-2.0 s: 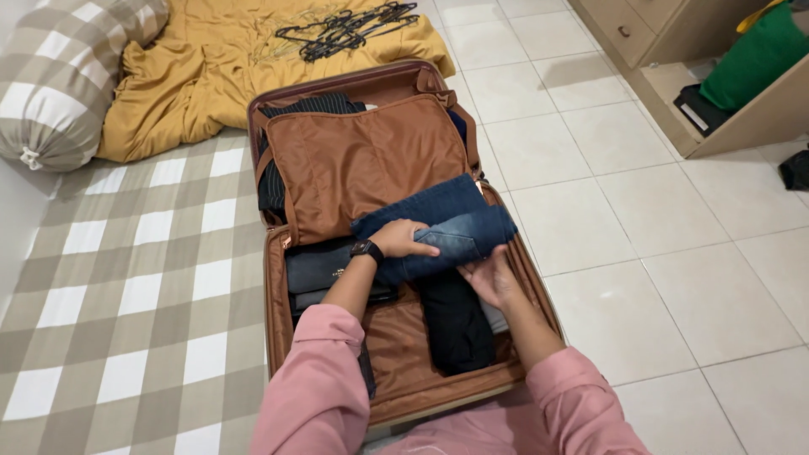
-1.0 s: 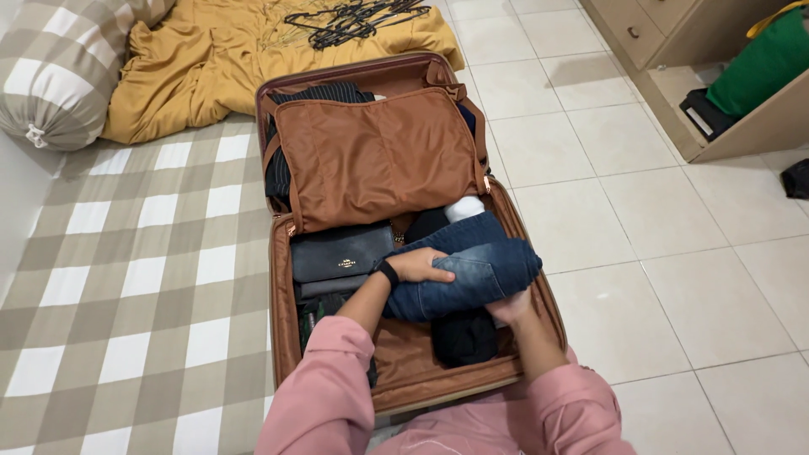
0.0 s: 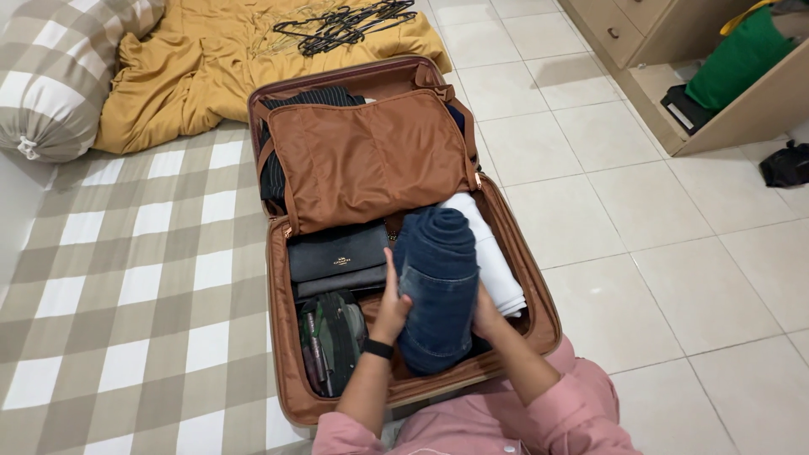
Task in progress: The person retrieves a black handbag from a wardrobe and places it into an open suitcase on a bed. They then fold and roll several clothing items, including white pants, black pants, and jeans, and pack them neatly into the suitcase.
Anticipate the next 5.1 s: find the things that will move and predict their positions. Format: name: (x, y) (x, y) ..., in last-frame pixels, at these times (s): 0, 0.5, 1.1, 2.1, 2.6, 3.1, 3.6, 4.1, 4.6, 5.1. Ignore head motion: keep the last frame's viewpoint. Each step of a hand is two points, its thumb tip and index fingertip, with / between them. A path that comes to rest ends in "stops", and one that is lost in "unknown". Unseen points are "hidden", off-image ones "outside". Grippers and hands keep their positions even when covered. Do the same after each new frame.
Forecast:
rolled blue jeans: (437, 288) (378, 291) (332, 285) (424, 286) (421, 285) (419, 291) (455, 297) (449, 283) (389, 276) (422, 282)
rolled black pants: (445, 287) (438, 264) (444, 276) (464, 273) (464, 276) (458, 267) (436, 243) (446, 256) (459, 275) (464, 269)
left hand: (402, 300)/(391, 254) (343, 288)/(369, 260) (295, 284)/(322, 270) (434, 281)/(398, 233) (427, 287)/(396, 249) (422, 295)/(389, 260) (443, 332)/(452, 291) (446, 305)/(419, 253) (392, 280)/(352, 243) (432, 277)/(402, 241)
right hand: (476, 268)/(447, 265) (409, 259)/(400, 251) (433, 284)/(419, 265) (461, 276)/(469, 274) (454, 281)/(464, 276) (455, 281)/(449, 268) (435, 288)/(438, 271) (461, 311)/(460, 282) (448, 320)/(436, 297) (468, 307)/(452, 284)

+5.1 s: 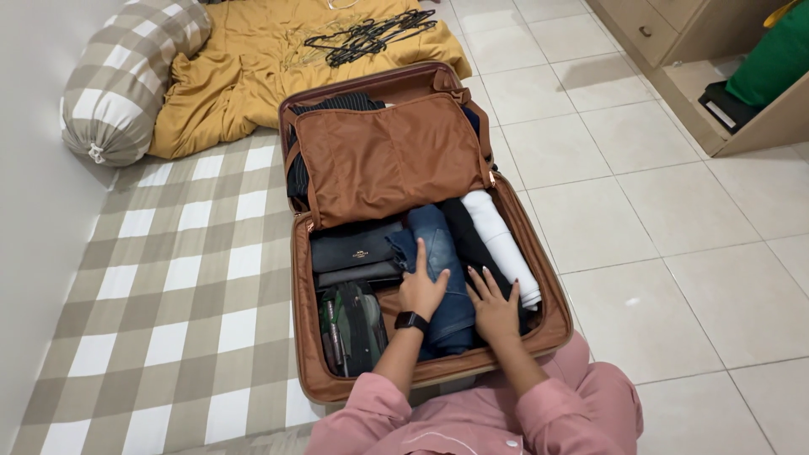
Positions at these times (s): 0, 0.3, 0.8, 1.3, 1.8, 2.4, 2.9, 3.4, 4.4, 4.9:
left hand: (447, 273)/(418, 238) (451, 266)/(428, 231) (432, 261)/(404, 240) (428, 269)/(405, 249) (434, 283)/(409, 259) (429, 279)/(407, 255) (424, 277)/(405, 255) (425, 273)/(408, 251) (424, 267)/(407, 246) (436, 255)/(430, 231)
right hand: (483, 304)/(468, 281) (485, 308)/(475, 283) (432, 316)/(444, 274) (473, 290)/(480, 256) (476, 286)/(492, 257) (534, 279)/(547, 280) (519, 297)/(545, 280) (510, 258)/(513, 232) (526, 262)/(539, 264) (530, 266)/(540, 270)

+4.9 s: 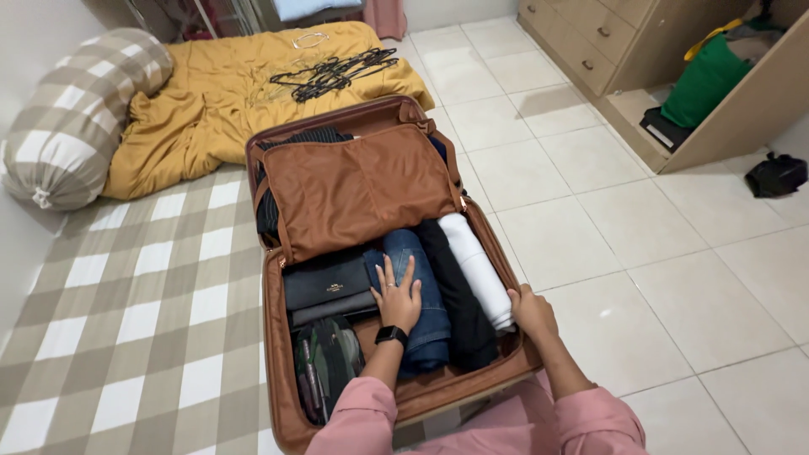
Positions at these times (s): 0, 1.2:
left hand: (419, 281)/(412, 257) (418, 297)/(413, 273)
right hand: (511, 288)/(521, 291) (452, 312)/(450, 285)

